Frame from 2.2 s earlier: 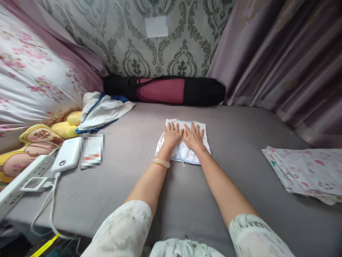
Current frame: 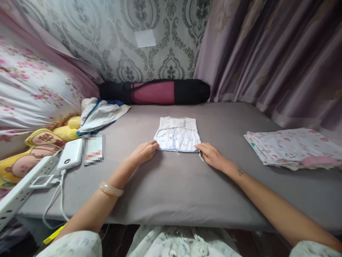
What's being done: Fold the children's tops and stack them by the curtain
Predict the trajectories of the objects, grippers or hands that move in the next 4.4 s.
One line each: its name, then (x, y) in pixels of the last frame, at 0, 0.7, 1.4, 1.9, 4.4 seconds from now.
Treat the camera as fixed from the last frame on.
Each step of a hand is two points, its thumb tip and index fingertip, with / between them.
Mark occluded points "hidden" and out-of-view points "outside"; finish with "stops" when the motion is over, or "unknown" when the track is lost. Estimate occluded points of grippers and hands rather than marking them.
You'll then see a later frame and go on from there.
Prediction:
white children's top with blue trim: (178, 134) (177, 130) (178, 125) stops
left hand: (155, 149)/(158, 151) (157, 136)/(158, 136) (160, 120)/(163, 119) (161, 120)/(162, 121) (182, 106)/(186, 105)
right hand: (205, 152)/(193, 148) (198, 138)/(195, 138) (195, 120)/(192, 118) (194, 121)/(193, 120) (176, 121)/(175, 116)

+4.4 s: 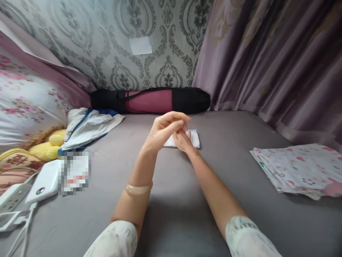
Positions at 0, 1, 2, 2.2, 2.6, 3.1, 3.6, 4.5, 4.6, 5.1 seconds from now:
left hand: (180, 126)/(184, 123) (171, 135)/(167, 131) (163, 134)/(157, 130) (170, 132)/(166, 125) (175, 137)/(174, 132) (174, 136)/(172, 131) (169, 135)/(166, 130) (164, 133)/(160, 129) (164, 131)/(162, 127) (155, 129)/(155, 126)
right hand: (174, 134)/(172, 128) (177, 136)/(176, 131) (188, 134)/(191, 130) (182, 132)/(182, 126) (177, 138)/(175, 132) (178, 136)/(178, 131) (182, 135)/(184, 130) (187, 133)/(190, 128) (181, 132)/(183, 127) (168, 136)/(169, 130)

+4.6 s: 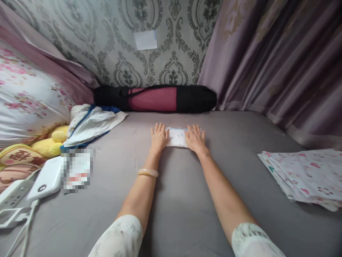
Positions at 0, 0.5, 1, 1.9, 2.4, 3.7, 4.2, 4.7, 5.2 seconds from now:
white children's top with blue trim: (179, 138) (179, 138) (179, 138) (179, 138) (179, 138) (179, 138) (181, 138) (181, 135) (184, 147)
left hand: (168, 131)/(165, 126) (158, 129)/(159, 125) (149, 126)/(153, 126) (150, 127)/(155, 127) (152, 127)/(157, 128) (166, 131)/(169, 129) (165, 131)/(167, 130) (165, 125)/(167, 124) (160, 144)/(165, 143)
right hand: (186, 132)/(188, 127) (172, 136)/(173, 130) (165, 136)/(166, 130) (165, 135)/(167, 129) (177, 135)/(179, 130) (192, 133)/(192, 130) (193, 133)/(192, 131) (199, 128)/(198, 127) (209, 148)/(204, 147)

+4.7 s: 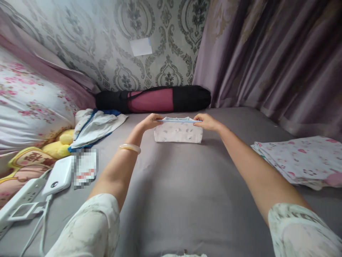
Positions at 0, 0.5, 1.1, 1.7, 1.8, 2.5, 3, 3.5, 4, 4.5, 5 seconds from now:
white children's top with blue trim: (178, 131) (180, 140) (179, 152) stops
left hand: (163, 123)/(165, 122) (159, 140)/(163, 139) (155, 162)/(165, 158) (178, 147)/(177, 140) (178, 147)/(176, 140) (175, 147)/(172, 139) (169, 146)/(165, 140) (167, 146)/(163, 140) (172, 147)/(169, 141) (175, 146)/(172, 139) (177, 149)/(175, 141)
right hand: (194, 124)/(193, 123) (204, 141)/(199, 141) (208, 162)/(197, 161) (180, 149)/(178, 140) (180, 149)/(178, 141) (181, 147)/(184, 140) (187, 147)/(191, 140) (191, 146)/(194, 139) (187, 146)/(189, 140) (184, 145)/(185, 137) (181, 148)/(183, 141)

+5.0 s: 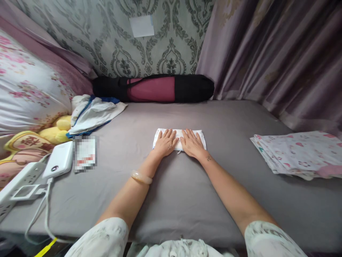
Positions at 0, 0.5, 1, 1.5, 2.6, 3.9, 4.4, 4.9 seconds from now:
left hand: (178, 139)/(175, 131) (177, 139)/(178, 132) (156, 127)/(160, 122) (151, 126)/(155, 124) (144, 122)/(149, 125) (150, 121)/(154, 127) (154, 122)/(158, 127) (156, 124)/(160, 128)
right hand: (182, 138)/(183, 131) (180, 138)/(179, 131) (174, 136)/(175, 128) (170, 136)/(172, 130) (154, 137)/(157, 130) (168, 137)/(169, 130) (178, 137)/(179, 131) (189, 137)/(191, 131)

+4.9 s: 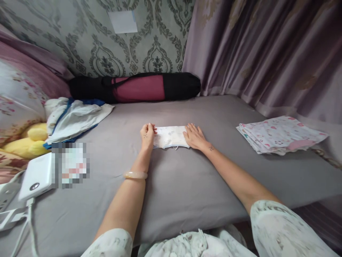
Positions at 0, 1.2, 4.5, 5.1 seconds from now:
white children's top with blue trim: (174, 137) (174, 137) (284, 132) (278, 135)
left hand: (151, 122)/(155, 126) (175, 137)/(173, 130) (268, 134)/(269, 137) (241, 136)/(239, 135)
right hand: (184, 132)/(185, 127) (185, 133)/(183, 127) (309, 124)/(311, 122) (286, 126)/(309, 123)

